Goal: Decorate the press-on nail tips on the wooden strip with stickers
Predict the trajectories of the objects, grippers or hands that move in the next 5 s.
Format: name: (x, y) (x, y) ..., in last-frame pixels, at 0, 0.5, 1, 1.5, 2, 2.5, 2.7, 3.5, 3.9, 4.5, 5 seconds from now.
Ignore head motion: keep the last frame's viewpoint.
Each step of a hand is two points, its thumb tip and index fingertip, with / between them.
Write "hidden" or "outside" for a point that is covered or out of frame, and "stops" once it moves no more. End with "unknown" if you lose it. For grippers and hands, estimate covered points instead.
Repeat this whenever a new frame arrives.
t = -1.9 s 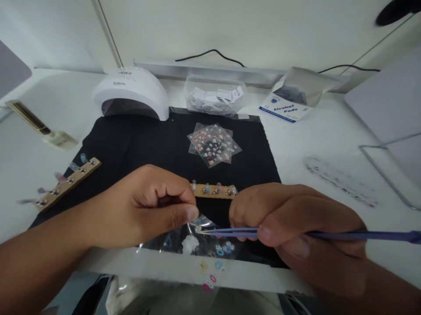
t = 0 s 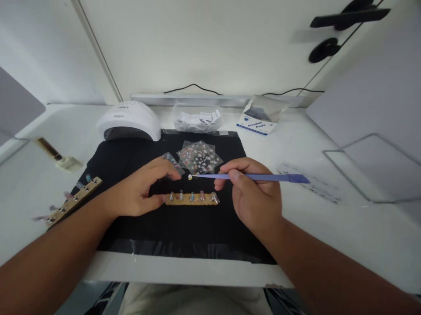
purple tweezers: (252, 177) (249, 178) (230, 183) (220, 188) (217, 188) stops
small yellow nail sticker: (190, 177) (188, 179) (179, 189) (174, 195) stops
left hand: (164, 194)/(179, 181) (166, 196)/(180, 188) (168, 195)/(180, 189) (167, 200)/(176, 189) (168, 200)/(172, 196) (171, 196)/(171, 196) (170, 197)/(171, 196) (171, 196)/(171, 197) (170, 196)/(171, 196) (170, 197)/(171, 197) (168, 196)/(171, 193)
right hand: (225, 171)/(222, 170) (222, 171)/(217, 172) (206, 179)/(199, 181) (200, 184)/(190, 188) stops

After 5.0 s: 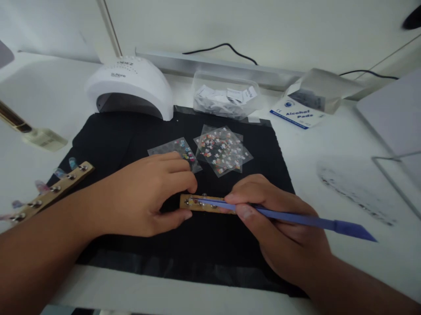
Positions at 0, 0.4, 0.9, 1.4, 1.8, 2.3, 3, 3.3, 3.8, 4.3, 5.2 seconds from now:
purple tweezers: (281, 216) (284, 215) (307, 195) (313, 186) (319, 179) (320, 178) (324, 169) (328, 170) (329, 170) (331, 170) hidden
clear sheet of colourful stickers: (175, 151) (175, 151) (175, 151) (175, 151) (175, 151) (175, 151) (180, 158) (183, 157) (182, 157) (182, 157) (195, 156)
left hand: (186, 204)/(190, 200) (176, 201)/(184, 209) (183, 199)/(190, 211) (183, 197)/(201, 210) (182, 192)/(196, 208) (182, 193)/(199, 209) (176, 159)/(174, 136) (181, 166)/(182, 134) (179, 165)/(180, 135) (177, 172)/(181, 135) (193, 167)/(196, 139)
right hand: (237, 199)/(226, 206) (240, 200)/(227, 206) (256, 178)/(249, 182) (266, 168)/(263, 170) (272, 161)/(271, 165) (271, 162)/(274, 165) (286, 152)/(283, 156) (290, 154)/(283, 159) (296, 152)/(286, 158) (294, 150)/(283, 158) unknown

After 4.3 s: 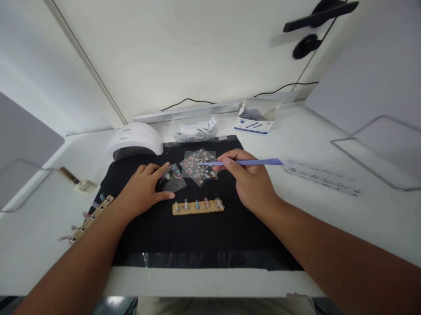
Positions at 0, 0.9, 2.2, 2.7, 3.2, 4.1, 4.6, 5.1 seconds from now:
purple tweezers: (242, 163) (234, 186) (237, 205) (239, 202) (242, 199) (242, 189) (243, 204) (240, 203)
clear sheet of colourful stickers: (172, 178) (175, 174) (185, 203) (182, 198) (185, 203) (185, 183) (183, 185) (184, 189)
left hand: (171, 190)/(169, 163) (174, 181)/(174, 163) (180, 210)/(185, 180) (176, 201)/(174, 184) (178, 208)/(173, 179) (181, 205)/(185, 189) (177, 200)/(183, 185) (178, 201)/(184, 192)
right hand: (221, 157)/(219, 163) (224, 185)/(213, 188) (225, 214)/(208, 221) (225, 206)/(205, 206) (229, 204)/(209, 201) (231, 188)/(214, 185) (227, 209)/(206, 203) (228, 211)/(204, 201)

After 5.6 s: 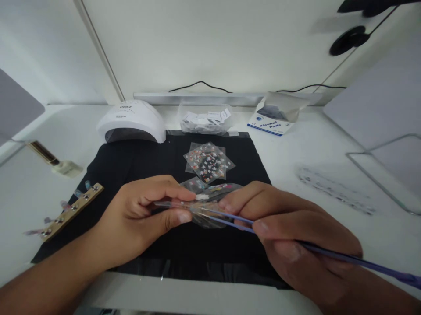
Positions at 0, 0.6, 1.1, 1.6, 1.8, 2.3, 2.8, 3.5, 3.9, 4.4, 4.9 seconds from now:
purple tweezers: (309, 248) (310, 244) (293, 223) (296, 227) (301, 231) (294, 233) (287, 241) (292, 243) stops
clear sheet of colourful stickers: (203, 200) (203, 194) (206, 195) (206, 195) (208, 195) (207, 202) (209, 203) (211, 206) stops
left hand: (192, 214)/(201, 204) (191, 214)/(201, 197) (186, 211)/(188, 174) (192, 213)/(202, 192) (190, 216)/(198, 186) (191, 219)/(208, 199) (189, 213)/(205, 201) (191, 218)/(200, 211) (192, 219)/(202, 210) (190, 219)/(201, 212) (194, 223)/(207, 211)
right hand: (274, 246)/(251, 236) (299, 251)/(267, 239) (276, 221)/(251, 223) (283, 228)/(254, 226) (278, 229)/(253, 224) (282, 235)/(255, 226) (280, 248)/(250, 232) (285, 264)/(252, 243) (290, 261)/(255, 240) (289, 259)/(252, 242) (297, 255)/(258, 241)

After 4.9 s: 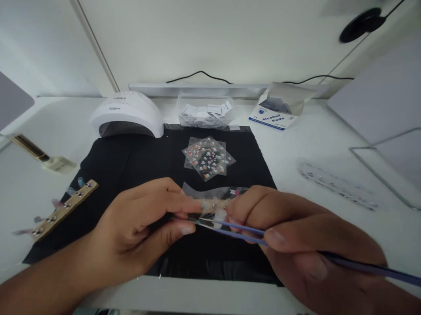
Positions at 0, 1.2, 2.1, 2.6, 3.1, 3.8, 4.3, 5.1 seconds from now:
purple tweezers: (312, 251) (315, 255) (315, 253) (311, 243) (305, 232) (307, 236) (306, 239) (309, 241)
clear sheet of colourful stickers: (214, 208) (213, 217) (214, 220) (213, 224) stops
left hand: (194, 224)/(208, 211) (190, 227)/(208, 220) (191, 229)/(206, 224) (194, 230)/(207, 225) (191, 229)/(204, 224) (193, 229)/(208, 224) stops
right hand: (313, 263)/(267, 248) (308, 268)/(266, 249) (301, 255)/(259, 246) (295, 245)/(256, 240) (286, 232)/(258, 241) (300, 245)/(263, 236) (299, 249)/(261, 236) (299, 240)/(261, 236)

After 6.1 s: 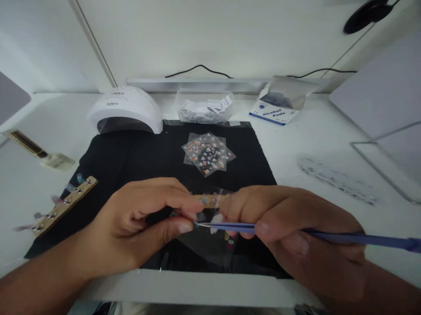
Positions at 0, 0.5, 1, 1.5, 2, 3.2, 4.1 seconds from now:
purple tweezers: (309, 234) (308, 240) hidden (309, 240) (308, 240) (295, 235) (297, 233)
clear sheet of colourful stickers: (212, 222) (211, 223) (212, 222) (210, 222) (211, 221) (205, 221) (204, 205)
left hand: (192, 221)/(205, 216) (190, 220)/(202, 217) (189, 223)/(206, 216) (189, 225)/(206, 217) (188, 220)/(211, 217) (186, 208)/(206, 212) (181, 191)/(195, 193)
right hand: (294, 243)/(255, 243) (288, 245)/(253, 245) (291, 247)/(255, 235) (298, 254)/(263, 247) (283, 252)/(248, 249) (267, 243)/(238, 243) (267, 234)/(241, 235)

